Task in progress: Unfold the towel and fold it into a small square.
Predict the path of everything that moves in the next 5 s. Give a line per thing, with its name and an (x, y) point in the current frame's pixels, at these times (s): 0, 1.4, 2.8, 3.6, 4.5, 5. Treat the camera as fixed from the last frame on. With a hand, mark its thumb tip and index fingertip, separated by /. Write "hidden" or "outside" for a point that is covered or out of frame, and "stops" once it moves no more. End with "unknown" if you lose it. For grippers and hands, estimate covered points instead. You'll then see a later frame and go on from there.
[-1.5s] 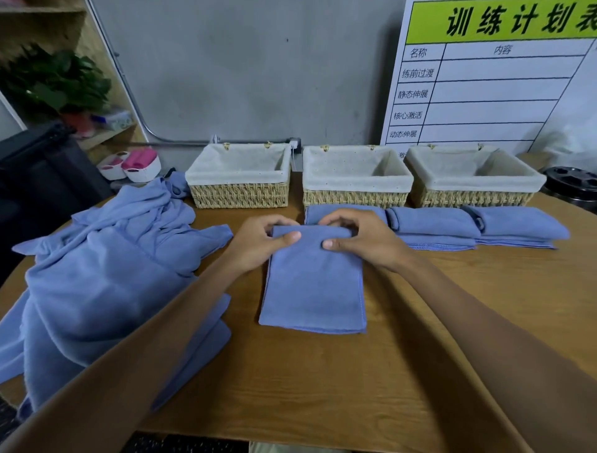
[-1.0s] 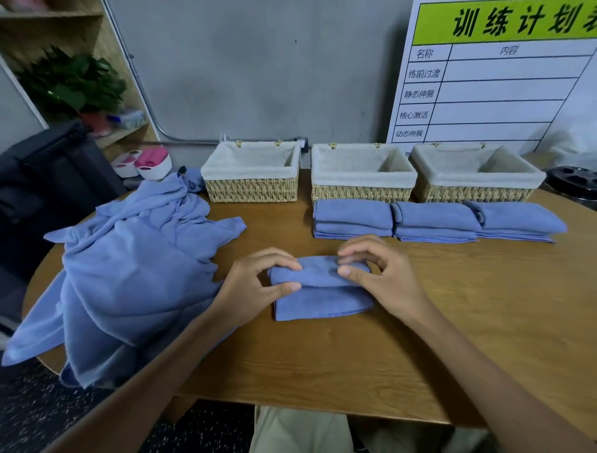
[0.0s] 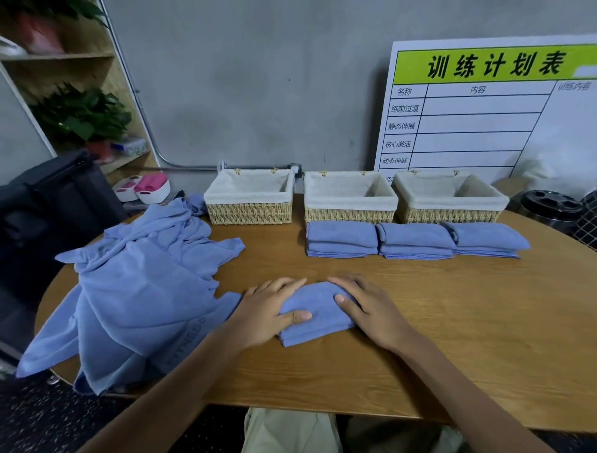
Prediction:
blue towel: (315, 312) (275, 238) (274, 232) stops
blue towel with Yoga Fitness print: (149, 308) (149, 308) (167, 312) (230, 241) (338, 235) (348, 227)
left hand: (309, 313)/(306, 277) (273, 252)/(275, 232) (177, 267)/(182, 268) (174, 204)/(149, 209) (206, 161)/(168, 167) (204, 141)/(165, 154)
right hand: (339, 294)/(329, 277) (332, 261)/(332, 258) (200, 298)/(211, 285) (332, 188)/(333, 188) (527, 152)/(543, 173) (551, 122)/(585, 154)

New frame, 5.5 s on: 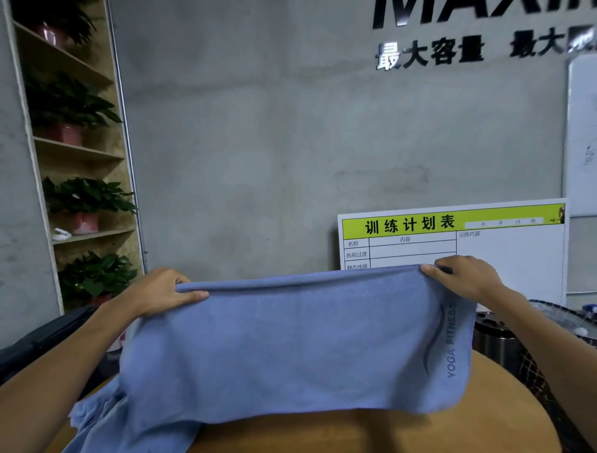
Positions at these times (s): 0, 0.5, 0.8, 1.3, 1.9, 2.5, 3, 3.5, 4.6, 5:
blue towel with Yoga Fitness print: (298, 346) (325, 387) (327, 434) outside outside outside outside outside outside outside
left hand: (207, 291)/(174, 300) (222, 326)/(189, 326) (251, 385)/(231, 383) (265, 421)/(259, 414) (276, 418)/(268, 396) (258, 425)/(254, 419) (266, 415)/(253, 395) (377, 411)/(376, 397) (272, 404)/(271, 396) (272, 398)/(272, 403)
right hand: (423, 265)/(452, 283) (430, 287)/(462, 304) (408, 347)/(431, 360) (402, 387)/(409, 392) (416, 406)/(414, 388) (409, 408)/(408, 390) (405, 405)/(406, 388) (455, 395)/(452, 394) (391, 385)/(392, 389) (403, 391)/(396, 387)

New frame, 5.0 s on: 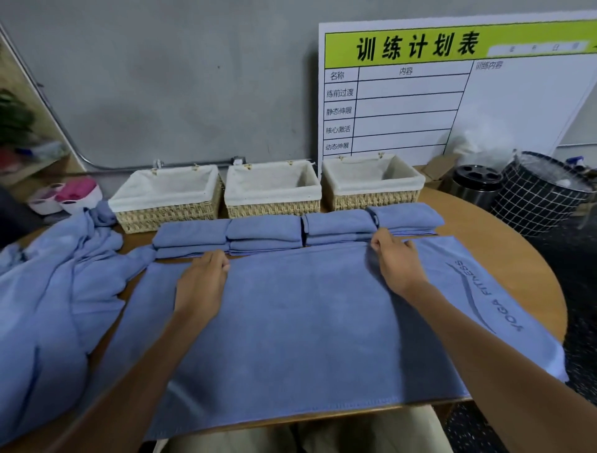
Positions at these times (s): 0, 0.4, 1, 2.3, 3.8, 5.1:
blue towel with Yoga Fitness print: (308, 329) (306, 331) (305, 330) (305, 309) (302, 307) (273, 309)
left hand: (222, 266)/(221, 273) (224, 265)/(220, 264) (223, 268)/(219, 260) (210, 286)/(211, 281) (179, 350)/(182, 349) (195, 323)/(182, 284)
right hand: (388, 253)/(381, 249) (375, 246)/(374, 249) (361, 246)/(369, 245) (391, 268)/(394, 269) (423, 334)/(423, 329) (294, 314)/(300, 278)

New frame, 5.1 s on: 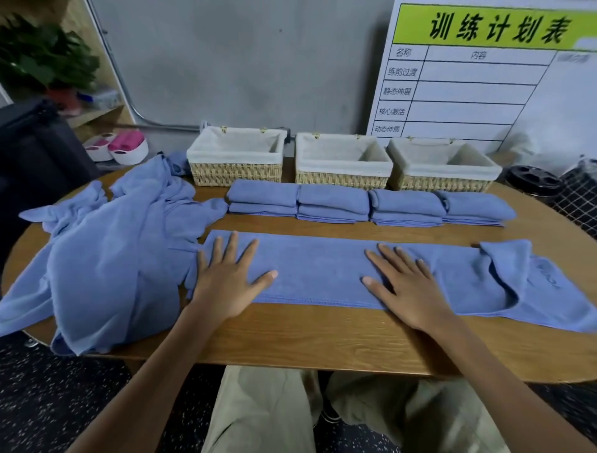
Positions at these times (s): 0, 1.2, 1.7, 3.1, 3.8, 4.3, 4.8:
blue towel with Yoga Fitness print: (345, 273) (388, 276) (367, 263) (400, 265) (385, 257) (385, 259) (377, 273)
left hand: (275, 273)/(255, 238) (382, 256)/(378, 242) (533, 252)/(539, 249) (591, 278)/(587, 277) (575, 265)/(577, 260) (585, 244)/(587, 239) (396, 115)/(418, 145)
right hand: (372, 279)/(369, 248) (461, 283)/(461, 261) (568, 294)/(552, 288) outside (587, 309)/outside outside (436, 185)/(440, 208)

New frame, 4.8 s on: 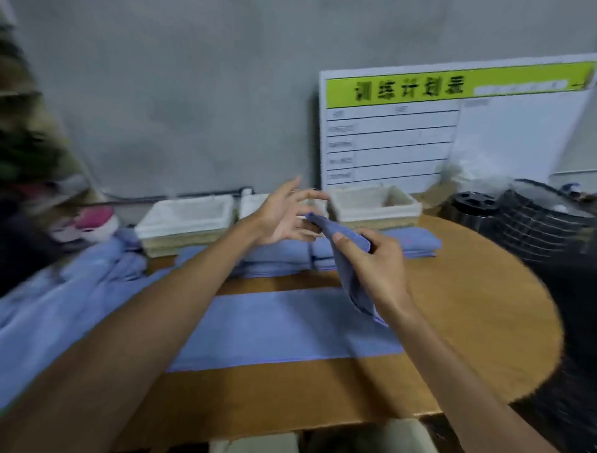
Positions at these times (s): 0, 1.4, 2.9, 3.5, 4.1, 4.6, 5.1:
blue towel with Yoga Fitness print: (298, 325) (264, 325) (331, 322) (286, 319) (282, 327) (289, 326) (290, 324)
left hand: (304, 181)/(330, 202) (227, 324)/(215, 292) (360, 256)/(368, 253) (236, 251)/(257, 271) (295, 311)/(291, 281) (276, 311)/(269, 284) (275, 311)/(269, 284)
right hand: (338, 237)/(345, 257) (306, 310)/(313, 285) (391, 291)/(401, 267) (239, 336)/(242, 317) (303, 326)/(308, 293) (314, 318)/(332, 312) (306, 321)/(329, 312)

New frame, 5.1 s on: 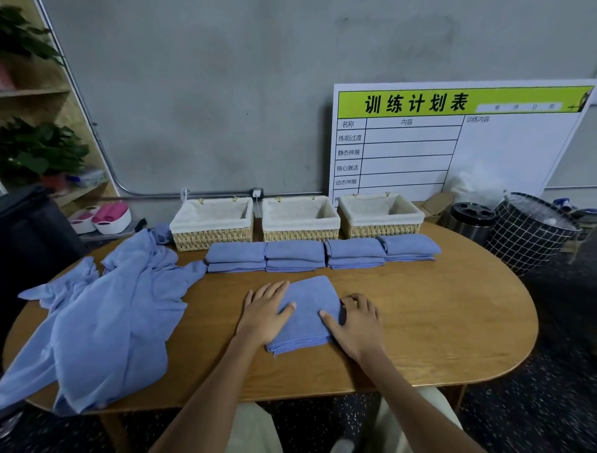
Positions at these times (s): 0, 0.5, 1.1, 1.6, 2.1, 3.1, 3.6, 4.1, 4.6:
blue towel with Yoga Fitness print: (306, 313) (303, 314) (310, 309) (308, 293) (304, 304) (300, 317) (302, 274) (296, 239) (296, 244)
left hand: (293, 301)/(287, 279) (293, 302)/(287, 279) (297, 285)/(286, 273) (291, 269)/(286, 260) (282, 290)/(278, 278) (285, 307)/(272, 304) (283, 263)/(271, 254) (280, 231)/(262, 231) (283, 238)/(269, 239)
right hand: (322, 309)/(340, 304) (324, 312)/(341, 303) (326, 287)/(327, 270) (321, 268)/(320, 250) (325, 292)/(326, 271) (312, 314)/(324, 291) (322, 263)/(330, 258) (315, 232)/(329, 234) (314, 239)/(328, 243)

